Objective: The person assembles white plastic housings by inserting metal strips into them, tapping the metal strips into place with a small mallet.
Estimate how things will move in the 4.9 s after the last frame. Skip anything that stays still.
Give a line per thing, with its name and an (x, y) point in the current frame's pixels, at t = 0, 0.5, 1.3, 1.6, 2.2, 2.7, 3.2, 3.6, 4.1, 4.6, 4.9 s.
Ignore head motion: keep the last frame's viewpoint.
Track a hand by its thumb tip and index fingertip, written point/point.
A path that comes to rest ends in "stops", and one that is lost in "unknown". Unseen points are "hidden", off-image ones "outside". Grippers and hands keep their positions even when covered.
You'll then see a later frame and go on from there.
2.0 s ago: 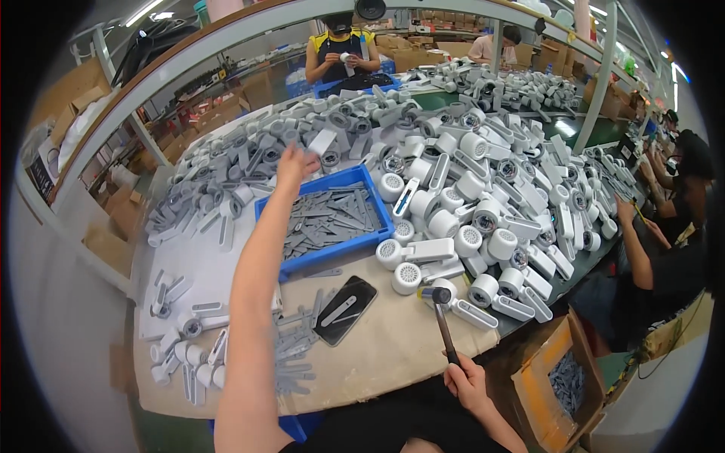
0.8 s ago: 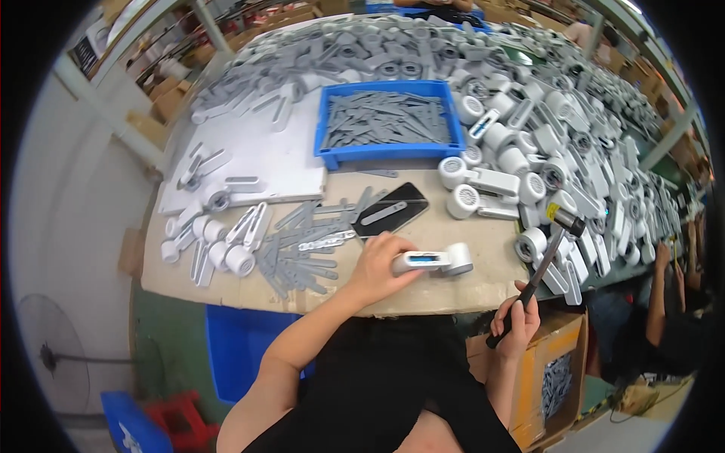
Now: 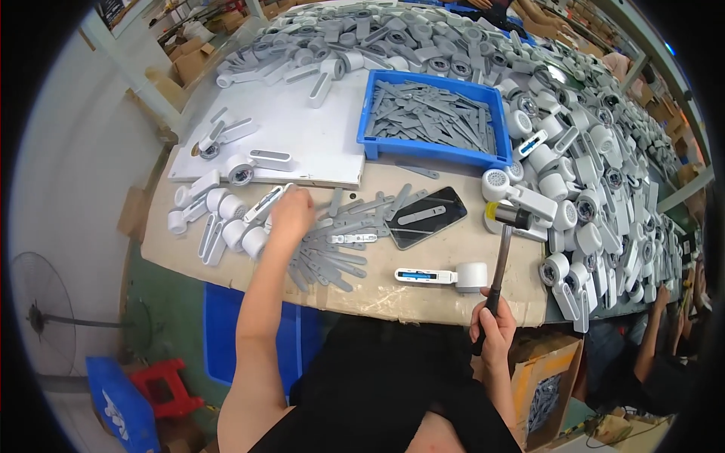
small mallet with yellow and black head: (501, 266) (502, 282) (510, 309) (501, 307) (497, 308) (497, 311) (468, 312) (475, 308) (468, 308) (450, 306) (443, 307)
gray metal strip: (308, 208) (311, 209) (417, 265) (407, 269) (418, 262) (430, 273) (432, 274) (430, 275) (429, 278) (416, 270) (429, 271)
left hand: (311, 206)/(308, 202) (306, 213)/(303, 205) (416, 270)/(424, 254) (417, 267)/(416, 259) (425, 278)/(424, 234) (428, 278)/(440, 259) (428, 277)/(438, 263) (427, 279)/(433, 272) (429, 280)/(434, 273) (412, 279)/(412, 263) (418, 283)/(415, 266)
right hand: (485, 309)/(482, 289) (483, 329)/(484, 306) (488, 354)/(492, 332) (482, 351)/(485, 330) (479, 352)/(482, 331) (478, 357)/(482, 336) (462, 353)/(476, 328) (474, 349)/(490, 324) (475, 347)/(487, 321) (460, 351)/(472, 323) (455, 352)/(465, 325)

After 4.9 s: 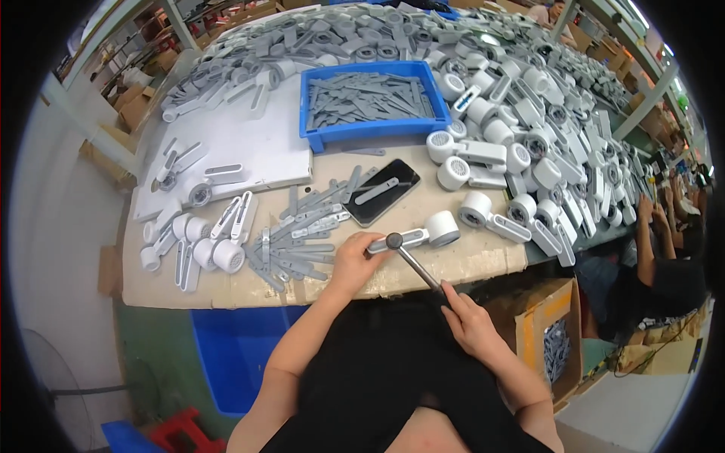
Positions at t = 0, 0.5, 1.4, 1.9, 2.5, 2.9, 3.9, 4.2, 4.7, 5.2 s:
small mallet with yellow and black head: (420, 270) (407, 268) (416, 264) (482, 253) (493, 233) (575, 238) (503, 228) (495, 228) (481, 227) (471, 223)
white plastic fan housing: (417, 237) (414, 233) (416, 230) (379, 145) hidden hidden hidden hidden hidden hidden
white plastic fan housing: (494, 221) (494, 221) (494, 221) (494, 221) (494, 221) (498, 218) (398, 240) stops
left hand: (390, 254)/(383, 239) (386, 250)/(379, 236) (387, 250)/(379, 236) (356, 161)/(352, 157) (392, 54)/(394, 48) (504, 238)/(517, 208) (341, 223)/(338, 213) (330, 195)/(322, 190) (306, 194)/(300, 191) (342, 251)/(327, 220)
right hand: (447, 312)/(448, 281) (438, 306)/(436, 274) (442, 304)/(444, 274) (480, 291)/(490, 264) (490, 272)/(501, 249) (547, 266)/(565, 246) (489, 276)/(500, 246) unknown

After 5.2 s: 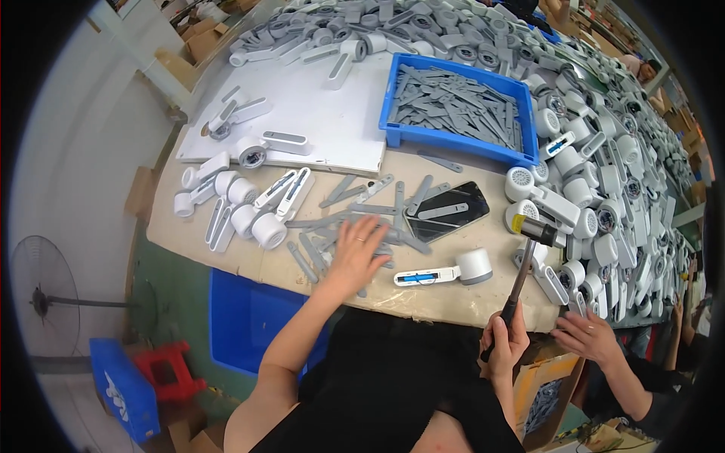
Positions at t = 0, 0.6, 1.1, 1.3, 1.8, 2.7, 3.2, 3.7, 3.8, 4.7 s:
small mallet with yellow and black head: (521, 277) (518, 284) (517, 313) (506, 314) (511, 315) (504, 315) (503, 313) (504, 316) (507, 315) (508, 332)
white plastic fan housing: (447, 273) (447, 273) (448, 273) (450, 269) (448, 265) (441, 267) (435, 281) (446, 286) (455, 289) (465, 288)
gray metal strip: hidden (345, 187) (412, 261) (416, 272) (409, 275) (386, 262) (393, 266) (415, 261) (415, 272) (447, 281)
left hand: (387, 259)/(382, 224) (346, 197)/(345, 190) (428, 283)/(416, 258) (424, 279)/(418, 264) (399, 279)/(406, 267) (398, 269)/(399, 257) (397, 282)/(402, 266) (414, 278)/(422, 256) (418, 285)/(418, 268) (448, 283)/(459, 268)
right hand: (496, 320)/(513, 292) (494, 327)/(513, 298) (492, 354)/(510, 327) (483, 357)/(502, 329) (487, 358)/(507, 331) (481, 359)/(499, 331) (480, 359)/(499, 331) (481, 360)/(499, 332) (483, 360)/(502, 332) (483, 374)/(503, 348)

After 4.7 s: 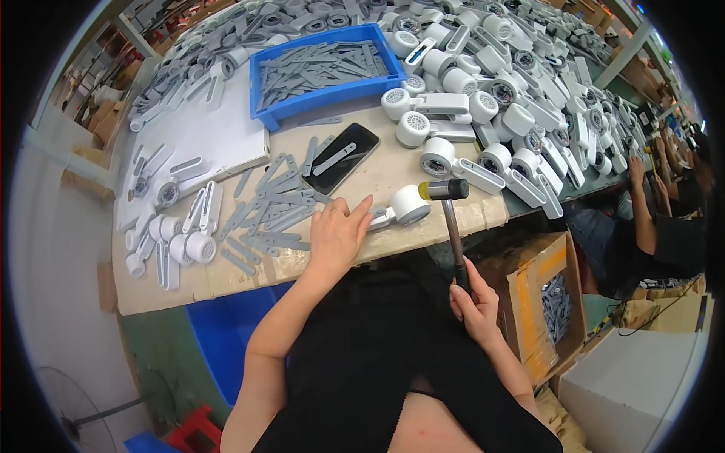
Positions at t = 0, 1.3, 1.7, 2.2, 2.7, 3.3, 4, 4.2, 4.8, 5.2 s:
small mallet with yellow and black head: (454, 238) (425, 230) (406, 240) (398, 244) (380, 251) (382, 253) (451, 202) (455, 205) (498, 211) (504, 227)
white plastic fan housing: (386, 215) (394, 213) (389, 214) (393, 212) (396, 212) (395, 212) (304, 8) hidden hidden hidden
white plastic fan housing: hidden hidden hidden hidden hidden hidden (446, 32) (446, 32) (444, 129) (422, 117)
left hand: (369, 219)/(371, 200) (376, 221)/(372, 215) (362, 231)/(352, 216) (363, 232)/(354, 216) (363, 236)/(354, 224) (360, 234)/(354, 218) (292, 12)/(295, 16) (317, 16)/(308, 13) (464, 163)/(471, 144) (431, 140)/(423, 120)
right hand: (453, 290)/(459, 255) (445, 277)/(445, 243) (434, 286)/(434, 252) (429, 285)/(425, 253) (415, 291)/(411, 257) (416, 293)/(411, 259) (456, 249)/(463, 216) (457, 249)/(465, 219) (486, 258)/(498, 231) (489, 269)/(502, 242)

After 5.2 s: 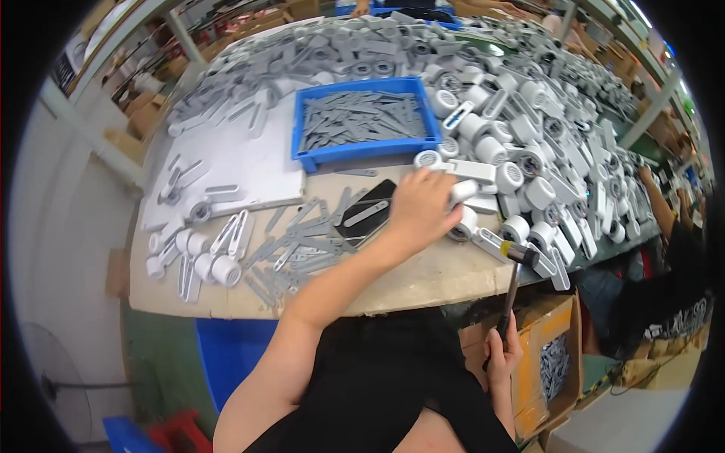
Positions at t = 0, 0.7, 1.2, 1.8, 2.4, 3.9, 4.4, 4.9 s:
small mallet with yellow and black head: (511, 293) (459, 283) (461, 282) (463, 294) (437, 294) (420, 294) (397, 299) (409, 294)
white plastic fan housing: (451, 193) (397, 264) (397, 264) (396, 260) (396, 257) (396, 262) (405, 257) (405, 257)
gray metal strip: hidden (304, 215) (299, 228) (366, 265) (380, 264) (373, 270) (383, 267) (380, 268)
left hand: (455, 210)/(452, 191) (300, 229)/(290, 215) (293, 233)/(292, 224) (371, 267)/(374, 251) (381, 271)/(384, 255) (372, 280)/(363, 267) stops
right hand: (492, 331)/(508, 307) (454, 322)/(461, 295) (455, 324)/(462, 296) (459, 336)/(467, 308) (447, 336)/(453, 308) (434, 331)/(437, 302) (419, 335)/(415, 305) (429, 334)/(430, 306)

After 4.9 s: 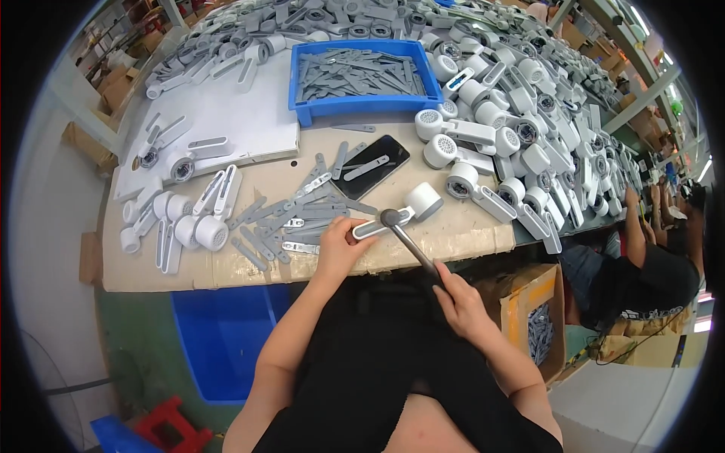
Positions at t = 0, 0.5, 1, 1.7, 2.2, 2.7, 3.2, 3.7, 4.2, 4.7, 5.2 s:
small mallet with yellow and black head: (415, 249) (411, 252) (468, 222) (498, 218) (535, 253) (481, 215) (449, 215) (450, 223) (468, 240) (434, 233) (452, 248)
white plastic fan housing: (402, 216) (401, 214) (374, 51) hidden hidden hidden hidden hidden hidden hidden hidden
white plastic fan housing: (479, 193) (479, 193) (479, 193) (479, 193) (478, 195) (401, 221) stops
gray metal strip: hidden hidden hidden hidden hidden hidden (255, 212) (299, 226) (357, 226) (410, 257) (374, 219)
left hand: (372, 241)/(363, 227) (373, 240)/(367, 224) (359, 55)/(355, 66) (449, 76)/(456, 71) (490, 213)/(511, 191) (333, 250)/(328, 229) (261, 222)/(255, 211) (310, 226)/(306, 219) (369, 232)/(364, 206) (420, 266)/(424, 248) (374, 228)/(377, 209)
right hand: (437, 290)/(438, 260) (436, 287)/(435, 258) (469, 263)/(479, 235) (491, 254)/(504, 231) (514, 284)/(532, 260) (471, 260)/(480, 230) (447, 260)/(451, 226) (446, 266)/(450, 234) (459, 284)/(465, 254) (419, 282)/(425, 250) (448, 290)/(450, 264)

